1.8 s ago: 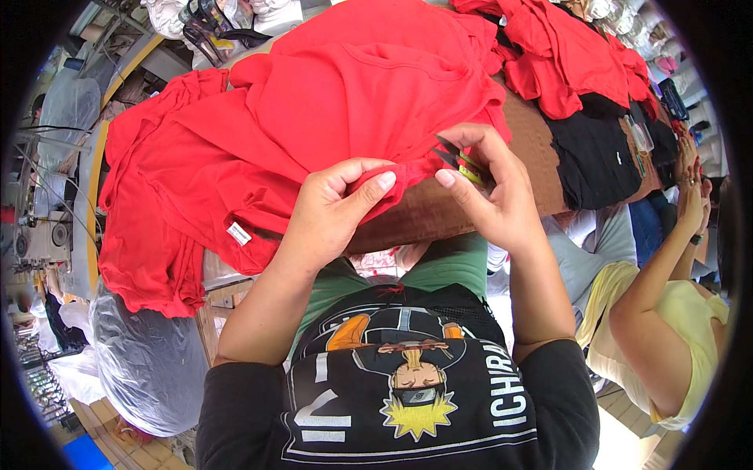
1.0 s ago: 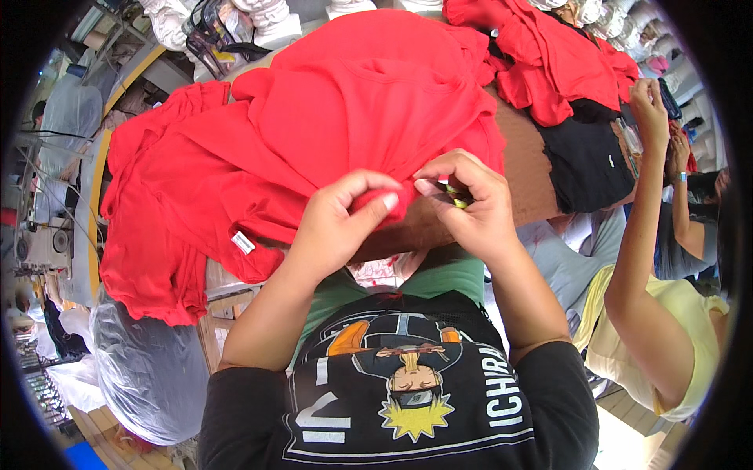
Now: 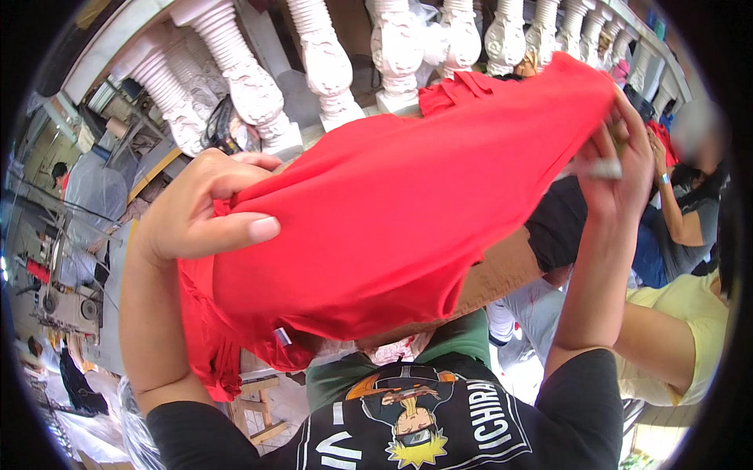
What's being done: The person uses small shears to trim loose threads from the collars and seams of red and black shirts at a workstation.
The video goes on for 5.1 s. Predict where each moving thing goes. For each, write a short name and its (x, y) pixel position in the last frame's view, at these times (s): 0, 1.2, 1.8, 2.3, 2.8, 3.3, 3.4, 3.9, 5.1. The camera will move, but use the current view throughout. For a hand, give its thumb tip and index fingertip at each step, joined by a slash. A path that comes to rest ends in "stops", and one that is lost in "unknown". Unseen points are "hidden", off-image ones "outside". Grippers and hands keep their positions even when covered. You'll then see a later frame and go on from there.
red long-sleeved shirt: (382, 217) (381, 245) (391, 253) (386, 249) (386, 251) (386, 248) (385, 249) (385, 249) (384, 256)
small yellow-handled thread snips: (612, 147) (439, 202) (461, 243) (437, 244) (453, 239) (450, 241) (453, 238) (445, 248) (440, 278)
left hand: (293, 231)/(269, 215) (383, 221)/(382, 208) (394, 249)/(390, 236) (392, 265)/(392, 258) (407, 260)/(406, 250) (419, 242)/(417, 236) (417, 238)/(414, 234) (416, 230)/(413, 228) (390, 254)/(394, 245)
right hand: (604, 83)/(596, 87) (418, 208)/(422, 197) (438, 242)/(439, 234) (419, 245)/(420, 235) (432, 241)/(431, 241) (435, 242)/(443, 231) (441, 244)/(447, 232) (440, 253)/(444, 242) (437, 275)/(425, 264)

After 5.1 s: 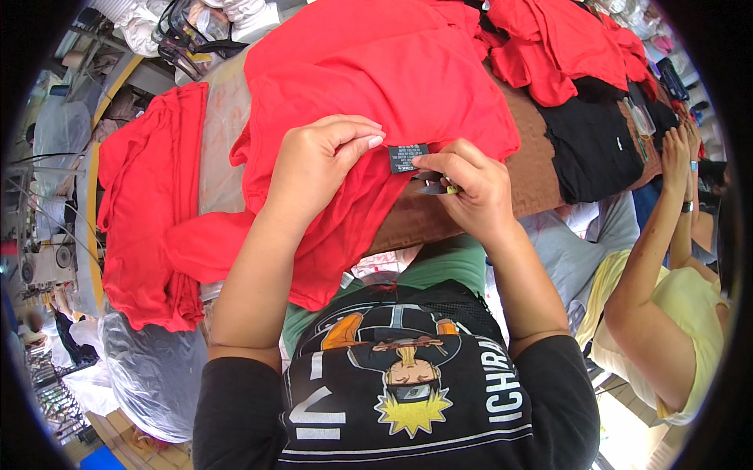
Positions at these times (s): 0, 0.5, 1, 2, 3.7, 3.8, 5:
red long-sleeved shirt: (365, 147) (367, 146) (362, 149) (361, 154) (370, 146) (368, 144) (340, 160)
small yellow-handled thread snips: (439, 183) (445, 183) (451, 162) (421, 143) (450, 132) (450, 130) (418, 159)
left hand: (373, 144)/(379, 134) (388, 148)/(392, 143) (379, 119)/(379, 121) (382, 118)/(381, 116) (362, 142)/(393, 101) (361, 141)/(391, 101) (337, 182)/(340, 150)
right hand: (435, 179)/(420, 162) (433, 184)/(423, 160) (432, 166)/(433, 141) (410, 150)/(415, 133) (449, 142)/(451, 117) (453, 139)/(455, 115) (387, 174)/(385, 166)

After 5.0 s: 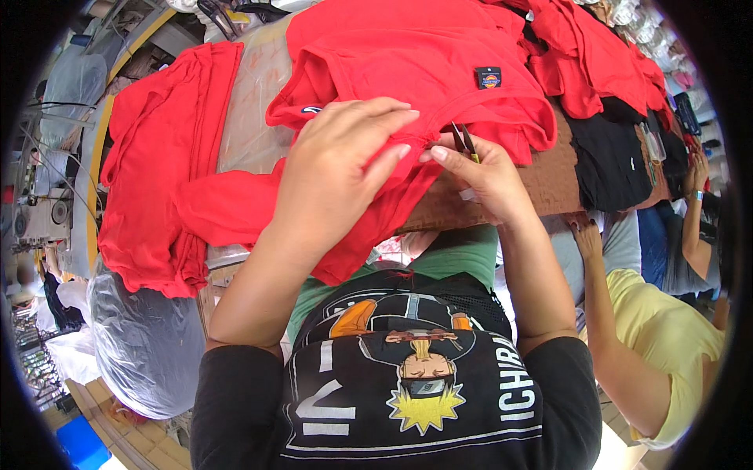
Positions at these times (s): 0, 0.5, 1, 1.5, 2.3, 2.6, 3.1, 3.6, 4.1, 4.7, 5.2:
red long-sleeved shirt: (388, 132) (392, 129) (397, 125) stops
small yellow-handled thread snips: (465, 143) (471, 141) (456, 159) (499, 145) (483, 148) (480, 143) (460, 151) (483, 165) (479, 164) (461, 161) (473, 154)
left hand: (395, 148)/(404, 117) (415, 140)/(405, 132) (415, 129)/(405, 126) (407, 159)/(422, 125) (433, 167)/(442, 146) (434, 159)/(437, 146) (434, 166)/(438, 155) (432, 147)/(426, 146) (434, 145)/(429, 144) (432, 134)/(429, 132) (427, 155)/(426, 149)
right hand: (436, 151)/(430, 146) (437, 147)/(431, 151) (425, 163)/(427, 164) (472, 147)/(464, 155) (457, 154)/(453, 161) (446, 155)/(447, 156) (450, 157)/(454, 137) (474, 174)/(476, 158) (465, 175)/(470, 153) (428, 166)/(438, 147) (448, 155)/(458, 137)

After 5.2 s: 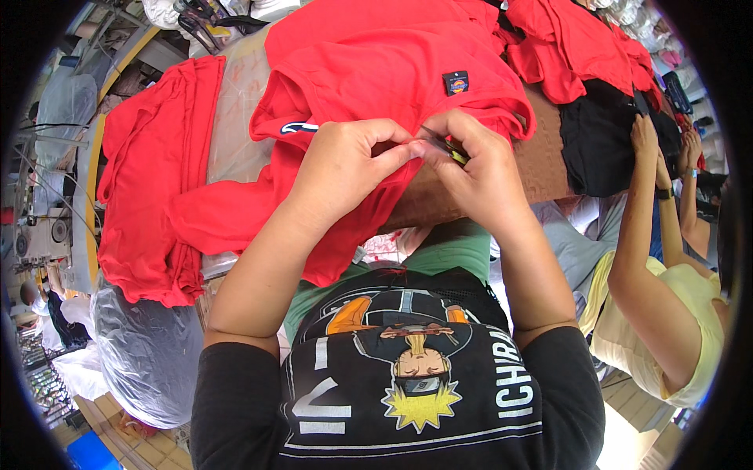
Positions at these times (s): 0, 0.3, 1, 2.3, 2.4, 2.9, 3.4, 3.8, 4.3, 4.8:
small yellow-handled thread snips: (446, 146) (460, 148) (447, 158) (449, 170) (453, 174) (460, 159) (449, 161) (490, 176) (450, 170) (450, 167)
left hand: (402, 151)/(401, 146) (401, 137)/(403, 138) (397, 178)/(392, 166) (408, 146)/(404, 139) (406, 143)/(402, 139) (406, 145)/(405, 143) (419, 156)/(411, 153) (384, 251)/(359, 202) (393, 171)/(388, 166) (388, 151)/(392, 156)
right hand: (420, 149)/(430, 131) (448, 158)/(455, 132) (441, 169)/(444, 146) (417, 178)/(424, 166) (428, 180)/(436, 162) (447, 171)/(457, 151) (445, 171)/(454, 152) (470, 188)/(463, 151) (440, 181)/(433, 160) (437, 178)/(431, 159)

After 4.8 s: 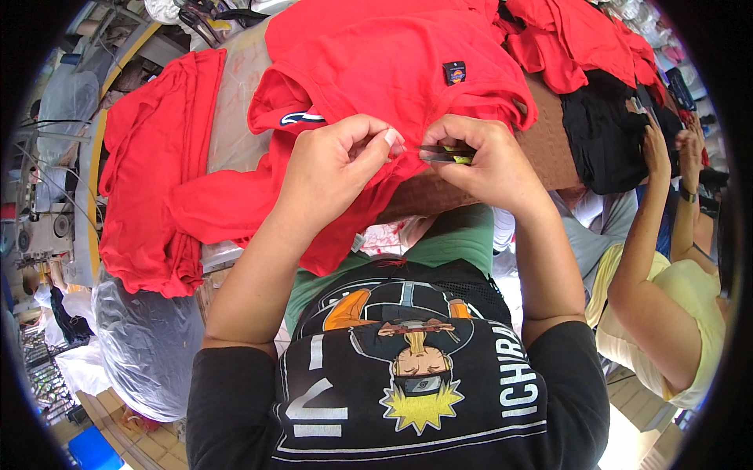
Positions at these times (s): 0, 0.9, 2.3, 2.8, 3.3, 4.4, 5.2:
red long-sleeved shirt: (371, 121) (369, 124) (371, 129) (367, 124) (368, 124) (357, 132) (346, 145)
small yellow-handled thread snips: (449, 153) (441, 153) (461, 148) (442, 155) (429, 153) (417, 162) (458, 156)
left hand: (387, 135)/(391, 142) (388, 131)/(393, 134) (237, 244)/(305, 245) (376, 164)/(380, 149) (377, 145)/(381, 144) (373, 151)/(372, 146) (331, 269)/(339, 250)
right hand: (436, 164)/(431, 144) (434, 165)/(429, 144) (443, 164)/(445, 137) (436, 164)/(426, 145) (417, 166)/(423, 145) (406, 174)/(411, 151) (440, 164)/(447, 138)

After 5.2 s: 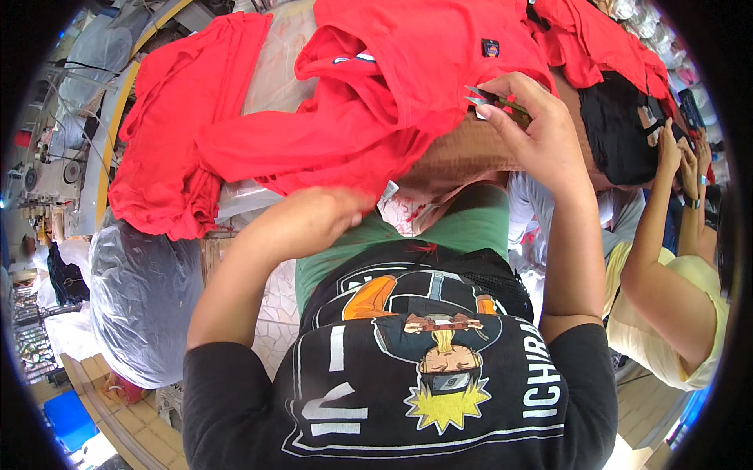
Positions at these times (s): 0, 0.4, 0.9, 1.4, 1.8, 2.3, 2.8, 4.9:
red long-sleeved shirt: (394, 94) (394, 94) (394, 94) (401, 70) (392, 82) (392, 83) (413, 52) (405, 73)
small yellow-handled thread snips: (497, 103) (486, 118) (519, 107) (550, 12) (549, 24) (440, 70) outside (495, 79)
left hand: (359, 215)/(368, 200) (347, 213)/(357, 176) (374, 165)/(370, 138) outside (628, 403)/(658, 363) (631, 302)/(658, 275) outside (448, 80)/(452, 74)
right hand: (481, 108)/(488, 89) (470, 126)/(476, 107) (498, 111)/(505, 91) (533, 15)/(516, 3) (548, 30)/(545, 20) (438, 74)/(440, 49) outside (484, 92)/(489, 60)

